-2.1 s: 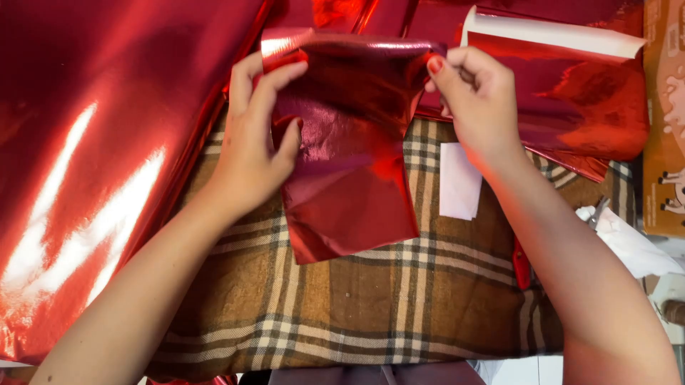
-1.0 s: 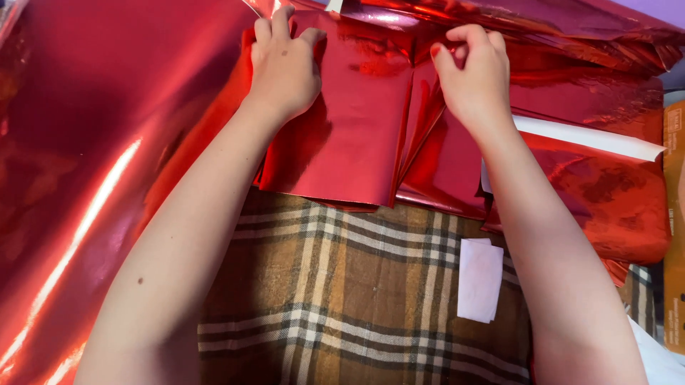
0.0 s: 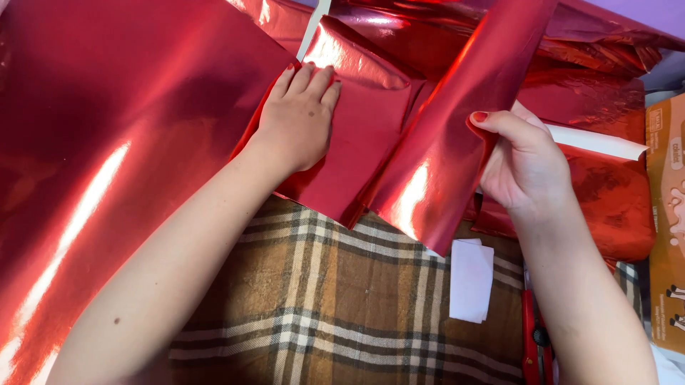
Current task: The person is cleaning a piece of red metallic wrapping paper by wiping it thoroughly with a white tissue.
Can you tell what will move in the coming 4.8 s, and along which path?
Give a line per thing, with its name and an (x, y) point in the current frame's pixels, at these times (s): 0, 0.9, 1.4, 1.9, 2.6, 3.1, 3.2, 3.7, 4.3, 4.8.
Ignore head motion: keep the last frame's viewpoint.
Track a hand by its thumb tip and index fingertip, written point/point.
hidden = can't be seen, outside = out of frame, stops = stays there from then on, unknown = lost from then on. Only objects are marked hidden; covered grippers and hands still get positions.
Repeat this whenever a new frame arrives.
folded red foil bundle: (455, 128) (358, 137) (339, 129) (342, 121) (335, 132) (344, 130) (345, 126) (332, 119) (340, 143) (340, 143)
left hand: (326, 120)/(336, 86) (326, 106)/(349, 66) (301, 119)/(319, 44) (289, 112)/(322, 34) (272, 119)/(311, 64) (360, 144)/(325, 118) (356, 147)/(323, 117) (346, 137)/(343, 101) (344, 145)/(340, 133) (414, 269)/(424, 238)
right hand: (475, 119)/(473, 92) (380, 107)/(409, 88) (405, 109)/(408, 92) (397, 102)/(397, 87) (394, 114)/(386, 88) (395, 92)/(404, 53) (395, 95)/(409, 52) (352, 155)/(363, 108) (409, 258)/(401, 205) (454, 300)/(448, 257)

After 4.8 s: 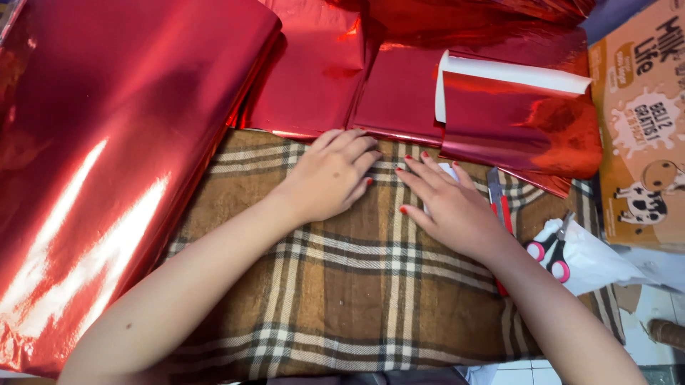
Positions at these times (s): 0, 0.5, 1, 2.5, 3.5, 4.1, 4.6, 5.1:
curled white-backed red foil sheets: (516, 114) (516, 114) (490, 118) (414, 144) (513, 75) (496, 65) stops
folded white tissue: (443, 184) (443, 184) (443, 184) (443, 184) (443, 184) (443, 184) (443, 184) (424, 182)
left hand: (368, 181)/(375, 155) (433, 171)/(454, 141) (429, 149)/(440, 148) (320, 300)/(326, 261) (317, 296)/(322, 257) (320, 295)/(323, 243) (323, 306)/(325, 244) (319, 300)/(324, 244)
right hand: (407, 210)/(400, 175) (478, 180)/(479, 154) (473, 177)/(477, 150) (444, 199)/(435, 178) (571, 68)/(577, 50) (365, 271)/(365, 229) (432, 213)/(417, 194) (431, 182)/(432, 175)

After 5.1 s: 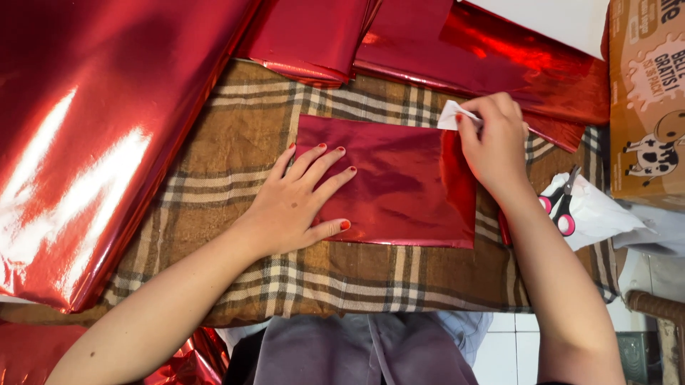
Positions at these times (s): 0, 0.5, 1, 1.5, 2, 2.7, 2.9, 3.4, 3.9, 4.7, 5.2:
folded white tissue: (456, 117) (433, 138) (389, 165) (399, 161) (417, 168) (417, 155) (386, 160) (377, 161) (424, 152) (452, 146) (398, 155)
left hand: (347, 226)/(353, 172) (347, 224)/(351, 171) (348, 226)/(348, 161) (348, 225)/(349, 163) (350, 226)/(350, 166) (345, 226)/(344, 153) (347, 228)/(341, 156) (347, 226)/(339, 154) (347, 226)/(339, 152) (342, 231)/(344, 159) (341, 232)/(343, 160)
right hand: (462, 119)/(464, 111) (443, 149)/(443, 155) (382, 207)/(373, 187) (392, 197)/(386, 182) (429, 162)/(433, 130) (369, 204)/(401, 144) (352, 218)/(369, 151) (335, 190)/(358, 152) (409, 174)/(411, 140) (396, 175)/(436, 133) (354, 208)/(374, 148)

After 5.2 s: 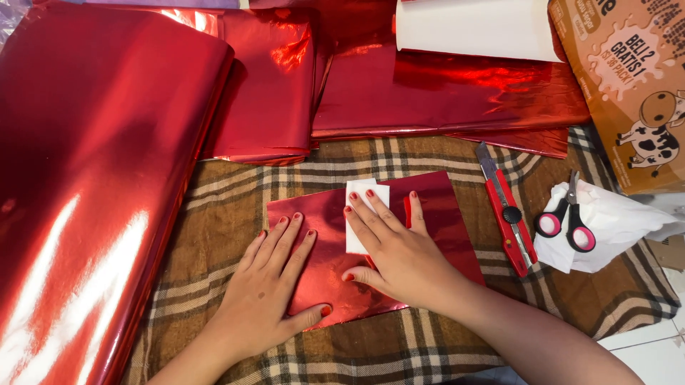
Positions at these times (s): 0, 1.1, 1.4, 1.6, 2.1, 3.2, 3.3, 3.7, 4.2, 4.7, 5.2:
folded white tissue: (367, 216) (408, 200) (418, 197) (418, 198) (417, 198) (403, 201) (389, 209) (376, 224) (382, 219) (396, 202) (379, 217)
left hand: (331, 309)/(314, 234) (327, 307)/(312, 233) (322, 295)/(313, 234) (322, 293)/(315, 234) (321, 293)/(314, 235) (319, 293)/(311, 236) (320, 293)/(312, 236) (319, 288)/(313, 235) (305, 271)/(305, 229) (316, 295)/(308, 226) (311, 286)/(305, 225)
right hand: (342, 277)/(347, 210) (380, 254)/(389, 192) (386, 252)/(398, 189) (387, 253)/(399, 188) (386, 254)/(396, 189) (377, 262)/(378, 195) (365, 276)/(364, 206) (367, 278)/(357, 226) (387, 246)/(361, 219) (390, 234)/(381, 194) (381, 252)/(357, 214)

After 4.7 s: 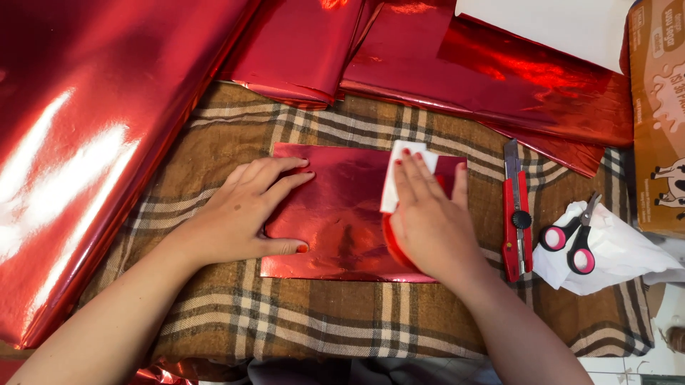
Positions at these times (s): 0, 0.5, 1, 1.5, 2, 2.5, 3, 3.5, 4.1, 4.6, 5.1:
folded white tissue: (408, 178) (387, 188) (387, 187) (434, 176) (432, 182) (408, 186) (398, 191) (413, 190) (435, 213) (356, 197) (394, 185)
left hand: (305, 247)/(313, 177) (302, 237)/(311, 175) (298, 236)/(310, 176) (298, 238)/(307, 184) (296, 236)/(307, 184) (297, 238)/(306, 185) (296, 239)/(305, 185) (299, 235)/(309, 178) (299, 233)/(309, 179) (303, 255)/(309, 171) (303, 254)/(308, 172)
right hand: (393, 207)/(394, 165) (379, 223)/(366, 178) (375, 218)/(367, 177) (417, 204)/(422, 167) (413, 210)/(418, 173) (393, 216)/(389, 180) (376, 231)/(380, 188) (370, 238)/(390, 175) (391, 257)/(417, 199) (312, 268)/(332, 186) (341, 246)/(373, 170)

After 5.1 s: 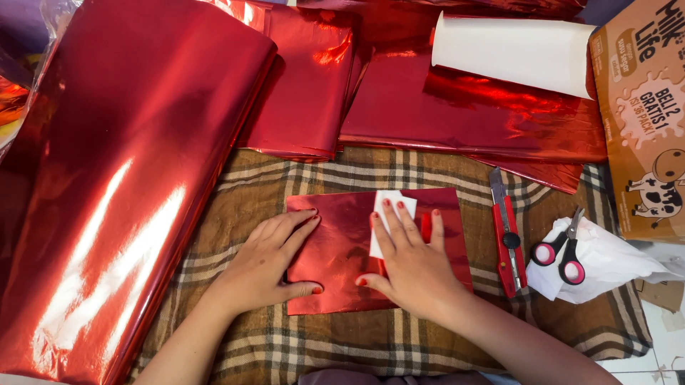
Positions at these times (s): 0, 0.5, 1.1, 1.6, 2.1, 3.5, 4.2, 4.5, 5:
folded white tissue: (393, 225) (408, 215) (429, 208) (421, 206) (410, 209) (381, 232) (408, 214) (423, 205) (423, 205)
right hand: (354, 280)/(374, 215) (381, 268)/(389, 206) (392, 259)/(415, 197) (378, 259)/(398, 194) (375, 263)/(387, 197) (362, 300)/(365, 223) (384, 266)/(390, 201) (390, 255)/(410, 191) (389, 257)/(410, 194)

